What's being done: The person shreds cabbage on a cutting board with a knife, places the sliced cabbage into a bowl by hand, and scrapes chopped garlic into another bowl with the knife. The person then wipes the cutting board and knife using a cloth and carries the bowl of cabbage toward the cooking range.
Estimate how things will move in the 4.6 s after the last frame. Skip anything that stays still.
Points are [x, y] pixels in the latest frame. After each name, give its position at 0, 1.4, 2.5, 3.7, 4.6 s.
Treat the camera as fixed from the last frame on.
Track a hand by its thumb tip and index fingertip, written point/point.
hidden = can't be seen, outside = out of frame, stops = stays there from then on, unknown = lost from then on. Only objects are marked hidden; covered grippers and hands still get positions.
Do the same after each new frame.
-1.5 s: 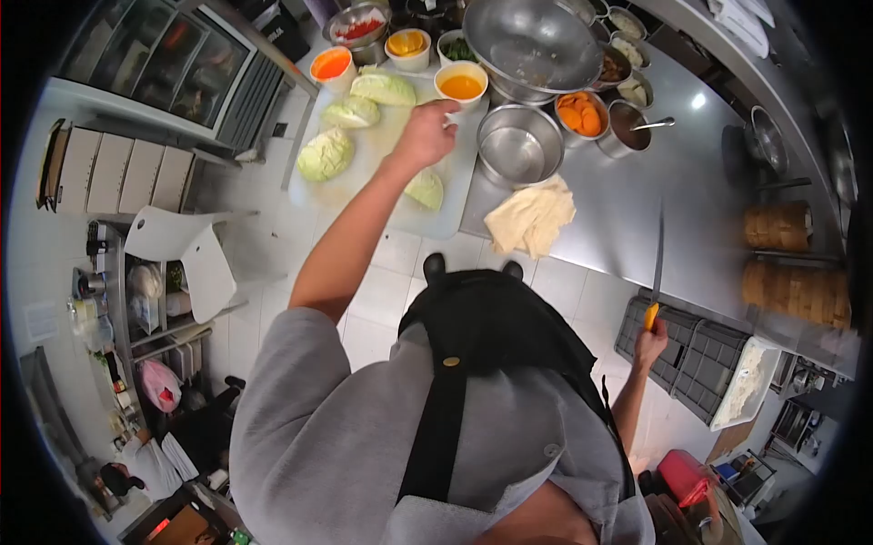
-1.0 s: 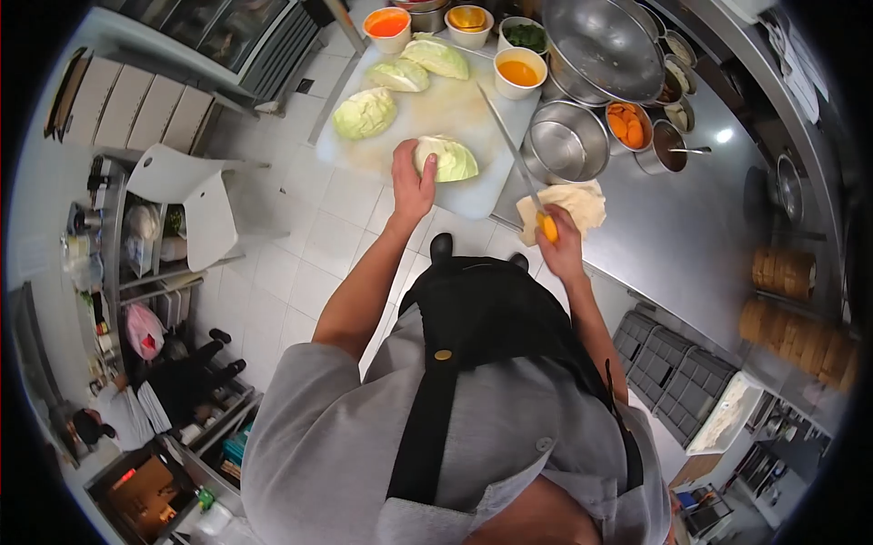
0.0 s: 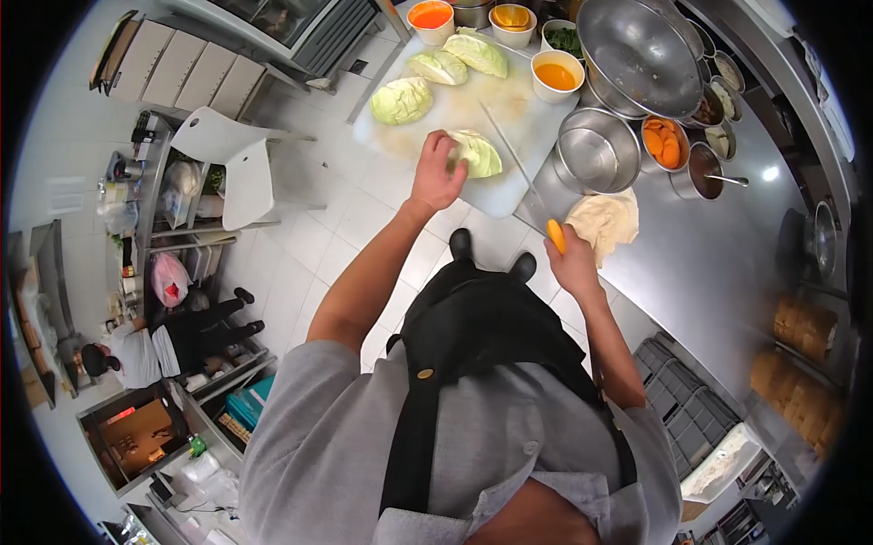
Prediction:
yellow-handled chef's knife: [528, 184] [505, 205] [507, 204] [523, 106] [532, 143]
cabbage wedge: [472, 154] [465, 161] [458, 160] [450, 156] [469, 146]
left hand: [464, 166]/[454, 142] [466, 160]/[464, 139] [458, 163]/[459, 138] [456, 174]/[450, 147] [495, 172]/[476, 126]
right hand: [548, 241]/[558, 234] [514, 261]/[539, 249] [523, 269]/[547, 253] [507, 129]/[506, 116] [536, 212]/[548, 181]

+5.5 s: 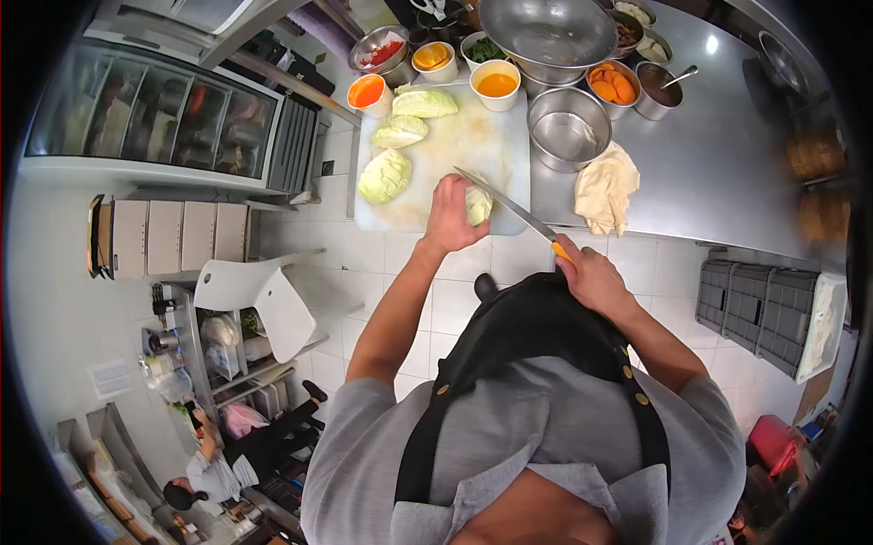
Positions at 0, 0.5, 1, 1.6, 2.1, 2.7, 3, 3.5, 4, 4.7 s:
yellow-handled chef's knife: [525, 215] [530, 206] [534, 177] [621, 207] [574, 223] [523, 217] [532, 211] [521, 214] [510, 202] [509, 198]
cabbage wedge: [473, 202] [477, 201] [461, 203] [457, 207] [457, 207] [466, 191] [467, 191] [453, 191] stops
small sliver of cabbage core: hidden hidden [493, 177] [516, 156] [582, 130] stops
left hand: [483, 221]/[471, 181] [482, 222]/[472, 182] [490, 216]/[449, 192] [516, 162]/[515, 157] [462, 211]/[453, 191] [473, 182]/[467, 168] [474, 184]/[472, 169] [471, 184]/[472, 169] [474, 185]/[472, 173] [465, 184]/[465, 170]
right hand: [561, 262]/[562, 238] [560, 235]/[556, 221] [562, 222]/[562, 197] [634, 268]/[641, 245] [598, 275]/[601, 264] [550, 252]/[560, 244] [563, 253]/[575, 246] [554, 259]/[568, 250] [533, 239]/[551, 226] [538, 250]/[551, 239]

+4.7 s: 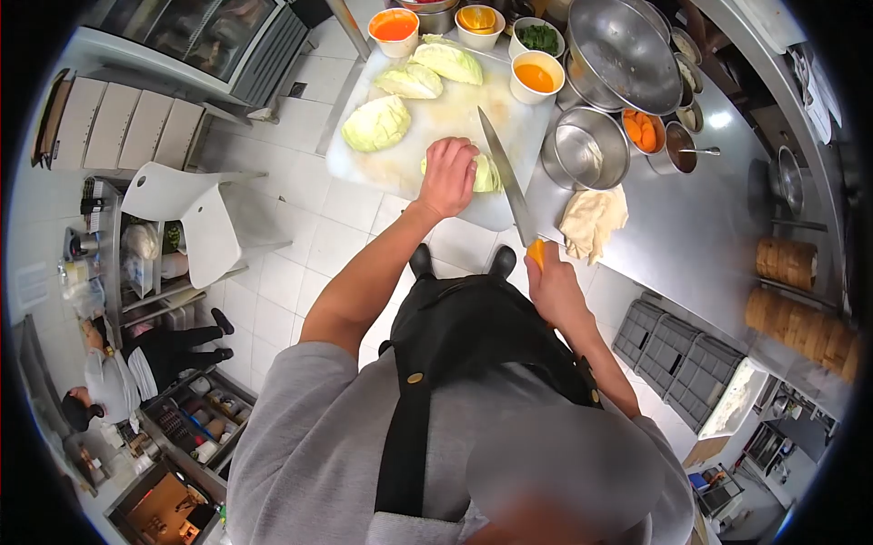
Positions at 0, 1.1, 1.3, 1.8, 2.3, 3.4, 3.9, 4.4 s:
yellow-handled chef's knife: [516, 199] [500, 202] [479, 174] [497, 202] [484, 177] [512, 210] [503, 202] [498, 206]
right hand: [528, 261]/[542, 254] [509, 248]/[525, 239] [485, 214]/[499, 204] [510, 265]/[528, 258] [489, 215]/[509, 206] [524, 270]/[543, 261] [516, 263]/[537, 252] [512, 258]/[528, 251]

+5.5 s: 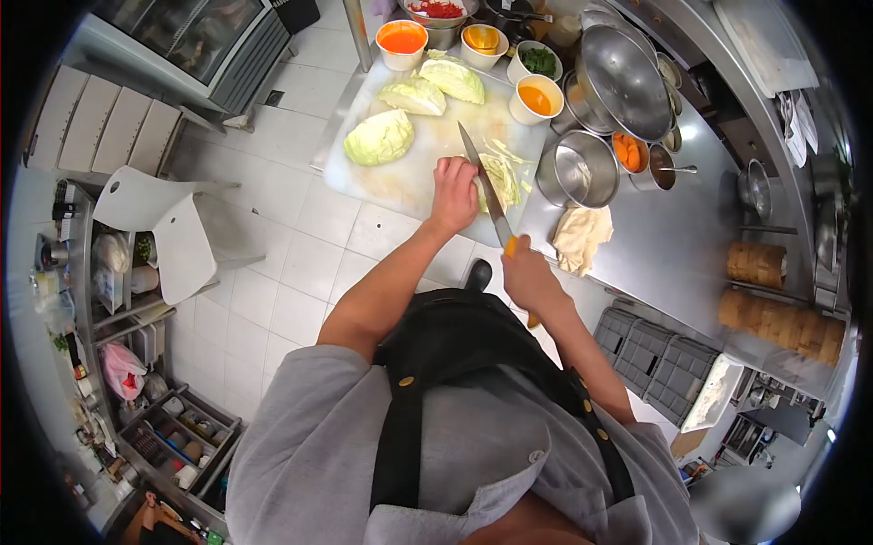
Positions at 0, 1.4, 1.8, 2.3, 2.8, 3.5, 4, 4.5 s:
left hand: [469, 184]/[476, 172] [461, 183]/[470, 172] [458, 183]/[468, 170] [455, 182]/[462, 171] [456, 185]/[462, 174] [450, 192]/[453, 179] stops
right hand: [502, 258]/[518, 249] [509, 285]/[528, 274] [506, 268]/[523, 255] [506, 260]/[523, 251] [505, 279]/[523, 271] [502, 258]/[519, 246] [513, 277]/[529, 263] [503, 251]/[516, 239]

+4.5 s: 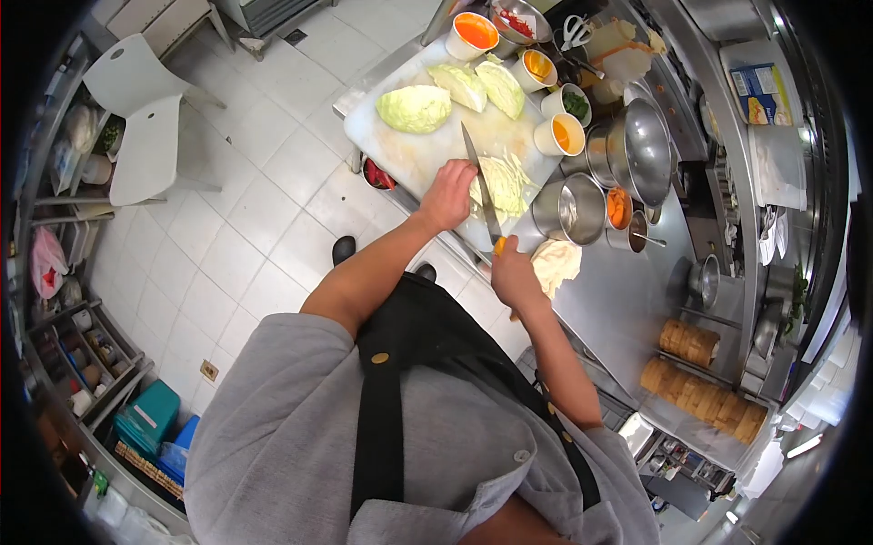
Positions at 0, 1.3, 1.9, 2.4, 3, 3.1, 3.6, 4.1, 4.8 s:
yellow-handled chef's knife: [488, 208] [489, 203] [483, 213] [478, 207] [495, 220] [507, 213] [576, 285] [588, 299] [609, 298]
left hand: [464, 185]/[476, 170] [455, 185]/[465, 177] [457, 182]/[464, 176] [460, 191]/[468, 184] [451, 217]/[459, 207] [477, 225]/[487, 210] [499, 189]/[518, 173] [486, 204]/[451, 176] [519, 207]/[497, 153]
right hand: [494, 254]/[509, 247] [493, 255]/[510, 246] [492, 264]/[506, 256] [485, 254]/[498, 246] [497, 265]/[510, 259] [509, 259]/[521, 253] [592, 328]/[599, 319] [593, 327]/[605, 320] [512, 211]/[530, 163]

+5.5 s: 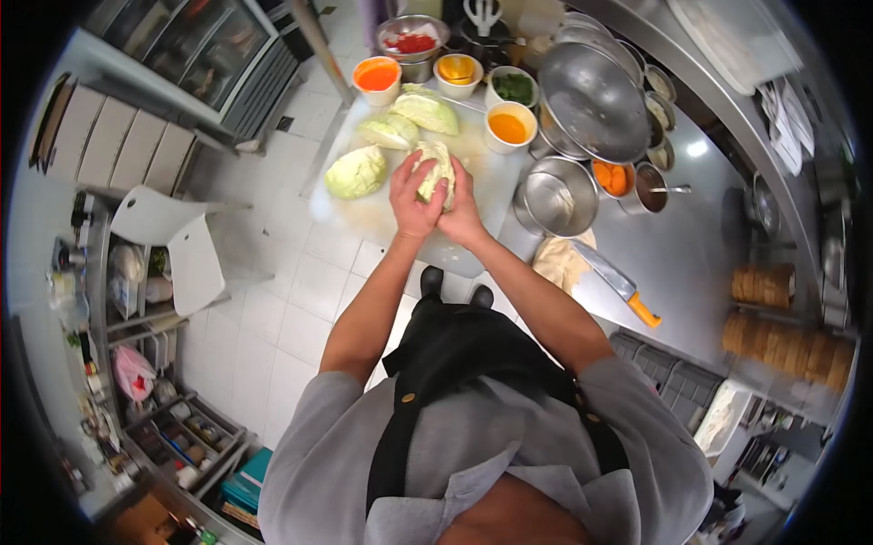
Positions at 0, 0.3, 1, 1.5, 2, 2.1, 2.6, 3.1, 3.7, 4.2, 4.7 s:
cabbage wedge: [435, 172] [557, 188] [558, 204] stops
handful of small pale chopped scraps: hidden [437, 203] [437, 203] [462, 221] [444, 234] [433, 264] [425, 279] [424, 285] [545, 158] [617, 142] [617, 142]
left hand: [443, 183]/[435, 164] [569, 192]/[568, 169] [512, 169]/[512, 160] [439, 226]/[448, 210] [432, 265]/[460, 279] [428, 263]/[453, 277] [424, 262]/[444, 270] [432, 263]/[451, 269] [543, 127]/[567, 144] [605, 80]/[591, 49] [626, 347]/[627, 359]
right hand: [423, 204]/[453, 155] [535, 205]/[564, 175] [578, 203]/[578, 193] [484, 211]/[470, 181] [456, 233]/[431, 219] [444, 270]/[422, 261] [429, 258]/[411, 241] [428, 283]/[419, 262] [603, 305]/[606, 294] [600, 369]/[606, 360] [629, 390]/[656, 377]

